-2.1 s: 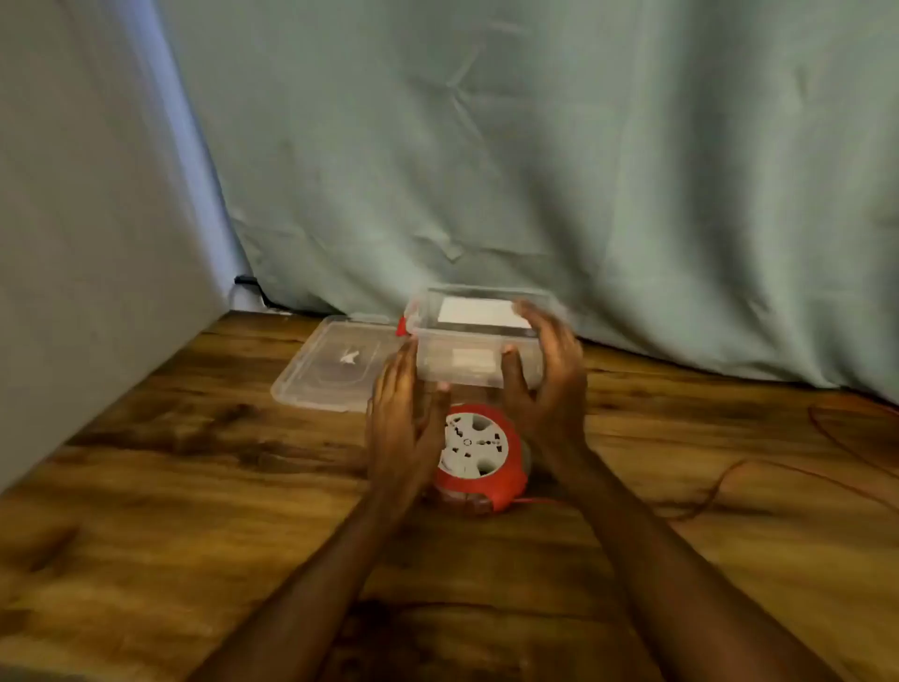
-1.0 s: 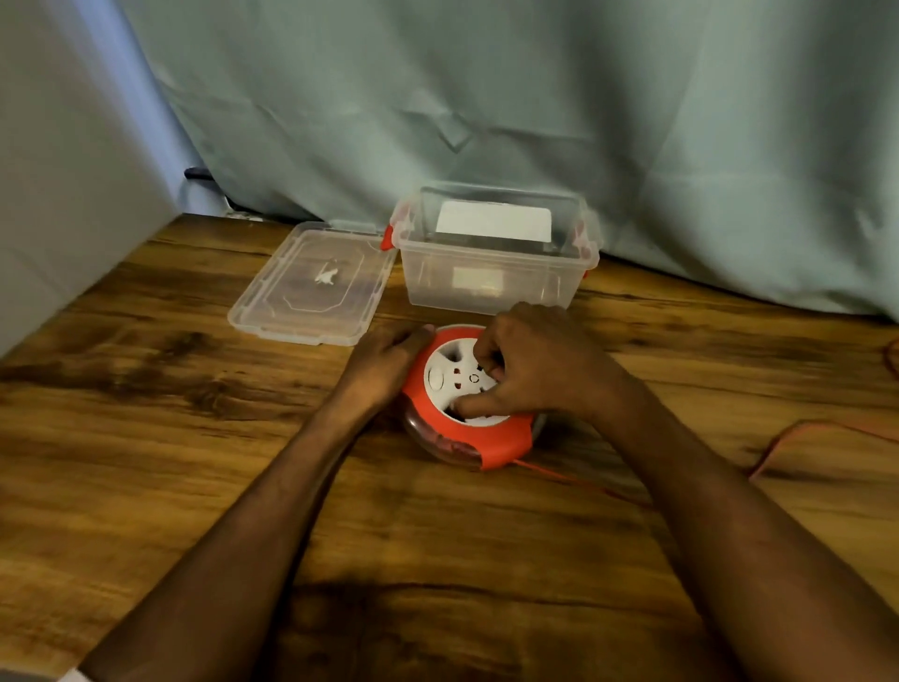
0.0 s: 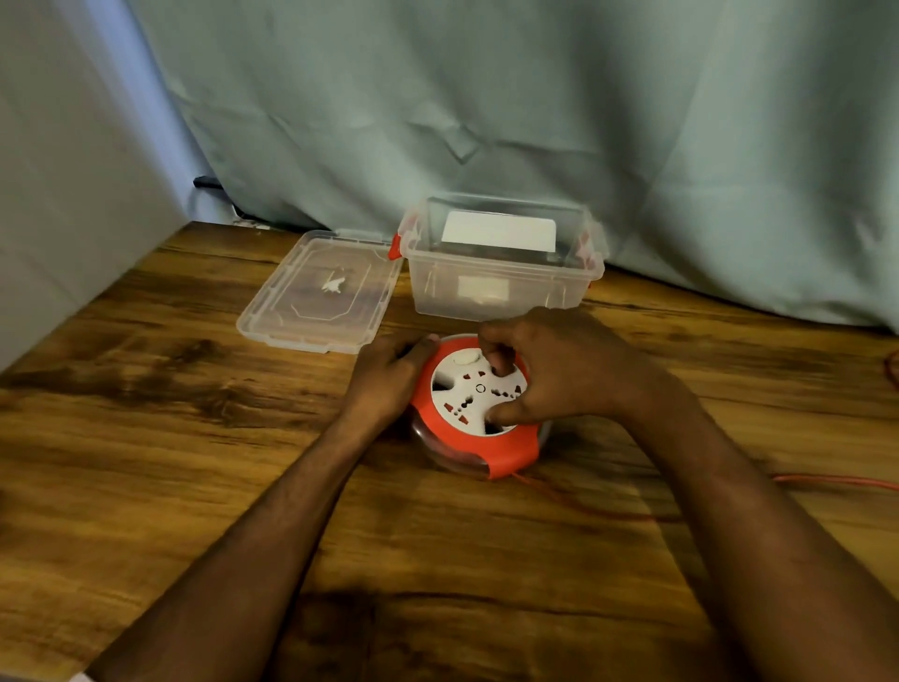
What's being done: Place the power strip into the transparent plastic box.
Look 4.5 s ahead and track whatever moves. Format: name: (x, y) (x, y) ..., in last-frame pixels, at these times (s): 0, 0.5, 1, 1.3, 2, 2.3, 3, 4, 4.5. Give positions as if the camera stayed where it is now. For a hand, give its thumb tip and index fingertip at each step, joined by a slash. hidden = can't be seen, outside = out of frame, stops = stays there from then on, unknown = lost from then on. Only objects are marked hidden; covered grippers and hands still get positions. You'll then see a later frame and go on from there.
left hand: (429, 331)/(444, 337) (431, 330)/(448, 339) (432, 331)/(450, 344) (431, 331)/(450, 344) (429, 332)/(448, 341) (427, 333)/(448, 342) (425, 336)/(444, 347) (421, 335)/(445, 354) (423, 332)/(441, 358)
right hand: (487, 424)/(503, 372) (478, 404)/(500, 383) (495, 414)/(491, 364) (479, 428)/(508, 381) (508, 396)/(468, 357) (503, 402)/(466, 349) (466, 421)/(511, 381) (497, 409)/(455, 352) (478, 416)/(481, 362)

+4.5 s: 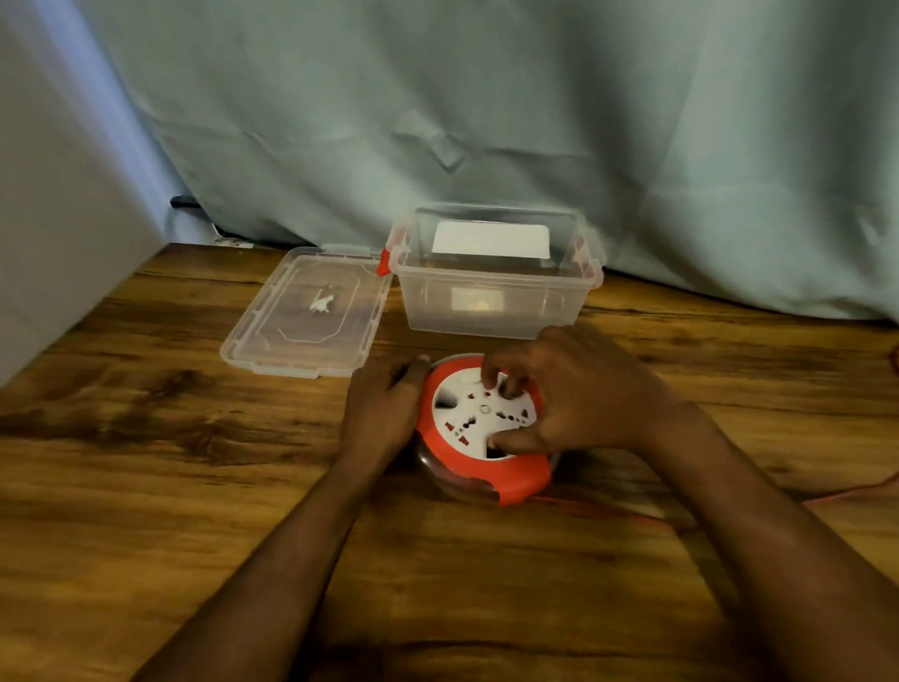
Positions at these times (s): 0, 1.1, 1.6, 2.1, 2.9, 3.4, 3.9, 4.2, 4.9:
round red and white power strip reel: (486, 426) (464, 394) (472, 402) (470, 407) (468, 411) stops
left hand: (420, 351)/(440, 377) (415, 339)/(416, 331) (421, 340)/(428, 338) (420, 340)/(427, 338) (419, 340)/(426, 337) (423, 343)/(429, 340) stops
right hand: (483, 442)/(483, 381) (472, 377)/(432, 343) (446, 413)/(439, 351) (419, 387)/(488, 358) (450, 429)/(424, 372) (425, 414)/(462, 366) (427, 373)/(485, 348) (453, 409)/(452, 369) (440, 431)/(436, 368)

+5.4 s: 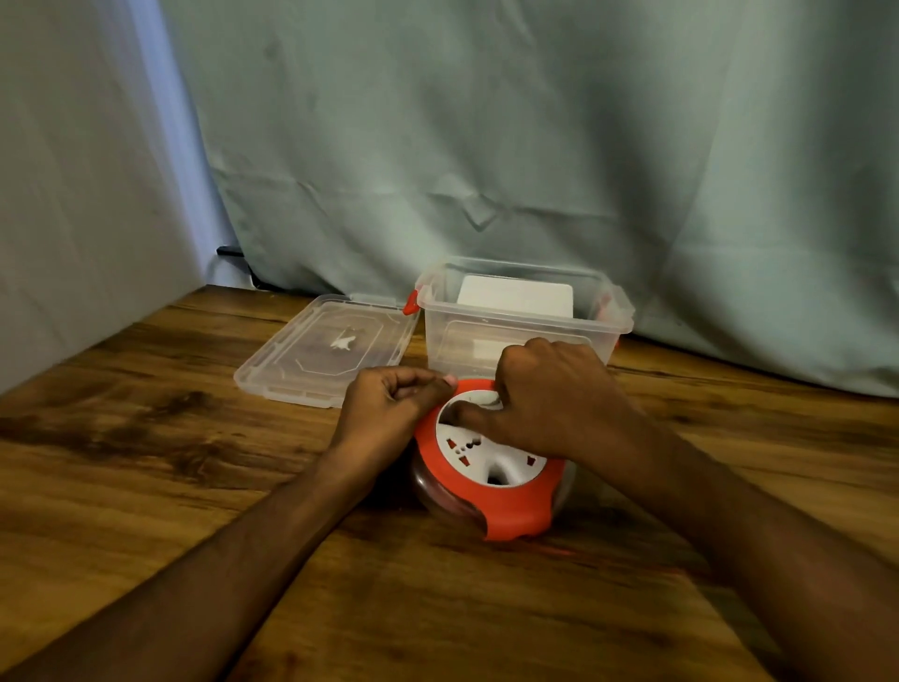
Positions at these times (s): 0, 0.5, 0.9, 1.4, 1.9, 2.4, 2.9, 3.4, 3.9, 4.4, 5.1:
right hand: (440, 413)/(515, 395) (487, 468)/(442, 414) (464, 469)/(447, 406) (442, 416)/(511, 398) (490, 476)/(448, 418) (450, 449)/(485, 411) (461, 417)/(488, 397) (483, 474)/(448, 419) (436, 432)/(509, 410) (484, 455)/(465, 418) (455, 469)/(472, 416)

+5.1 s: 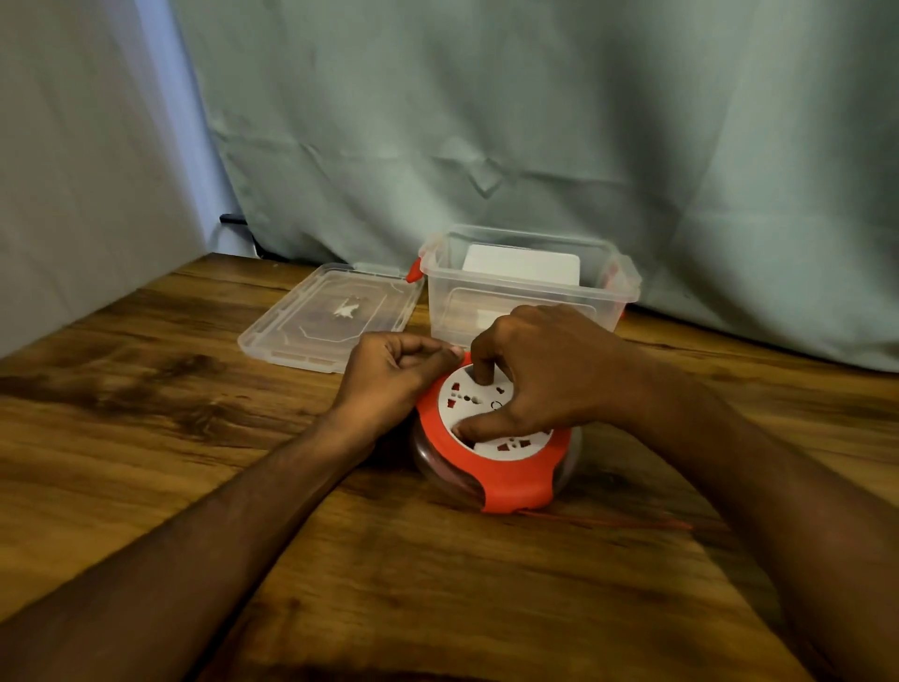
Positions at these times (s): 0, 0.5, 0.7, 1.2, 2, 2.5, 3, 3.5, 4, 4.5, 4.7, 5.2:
right hand: (456, 431)/(475, 381) (444, 386)/(514, 367) (469, 400)/(492, 379) (491, 438)/(453, 391) (448, 381)/(511, 369) (492, 436)/(452, 383) (453, 419)/(472, 371) (443, 385)/(506, 366) (486, 437)/(444, 372) (463, 431)/(463, 373) (453, 417)/(487, 378) (447, 381)/(516, 366)

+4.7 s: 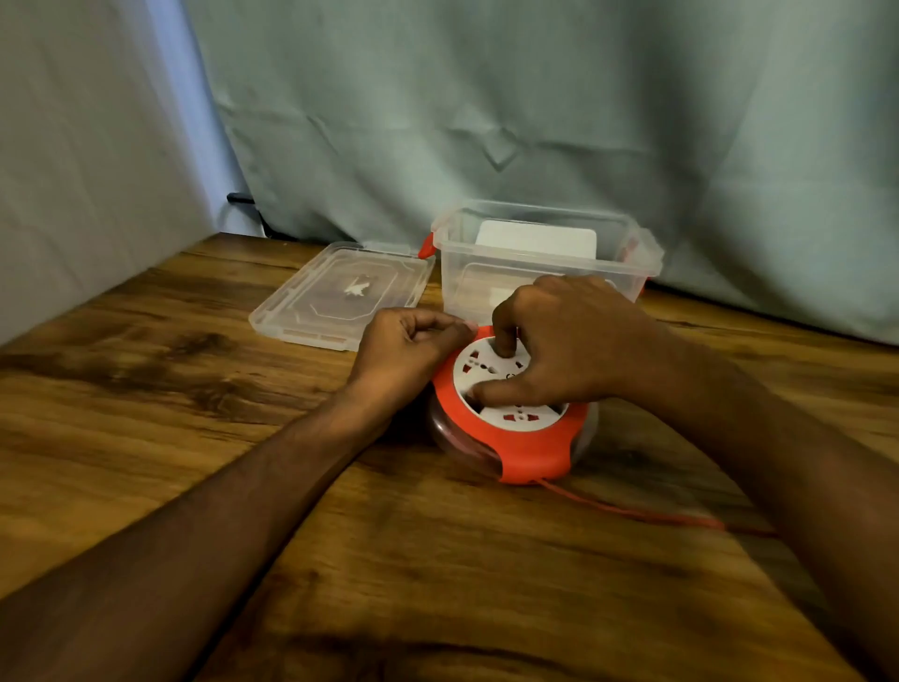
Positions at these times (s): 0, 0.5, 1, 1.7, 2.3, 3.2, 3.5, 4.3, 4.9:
right hand: (468, 392)/(502, 353) (461, 356)/(532, 341) (504, 408)/(468, 365) (463, 387)/(515, 355) (481, 365)/(521, 357) (479, 409)/(480, 353) (460, 384)/(526, 356) (511, 413)/(463, 372) (516, 426)/(465, 375)

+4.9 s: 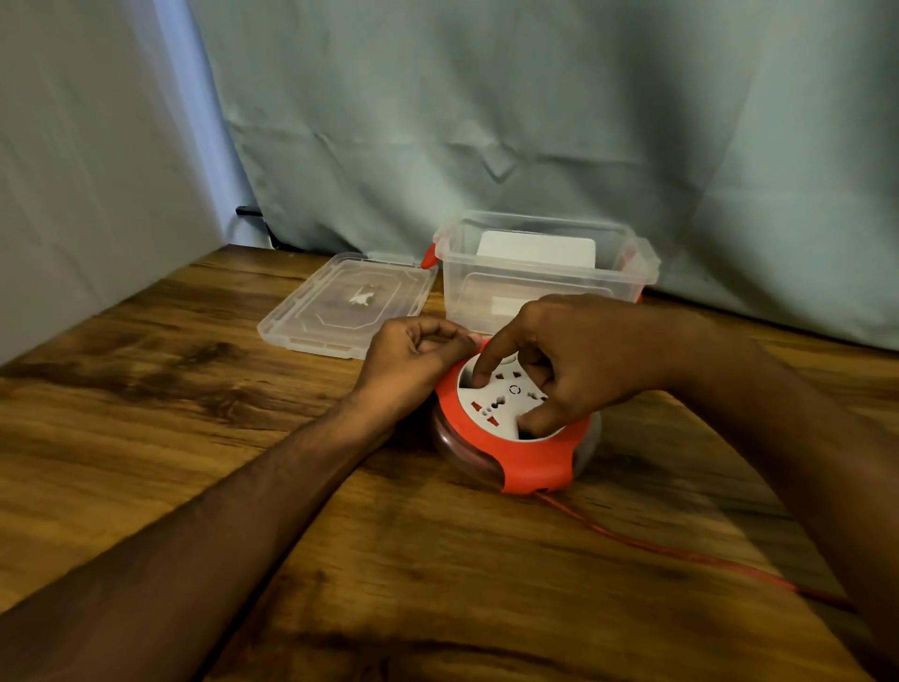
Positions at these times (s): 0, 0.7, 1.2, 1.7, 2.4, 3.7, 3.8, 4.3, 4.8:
right hand: (516, 431)/(467, 382) (465, 399)/(521, 366) (465, 373)/(522, 355) (507, 421)/(470, 378) (491, 426)/(482, 371) (516, 414)/(473, 373) (504, 421)/(470, 372) (477, 418)/(498, 372) (466, 379)/(520, 354)

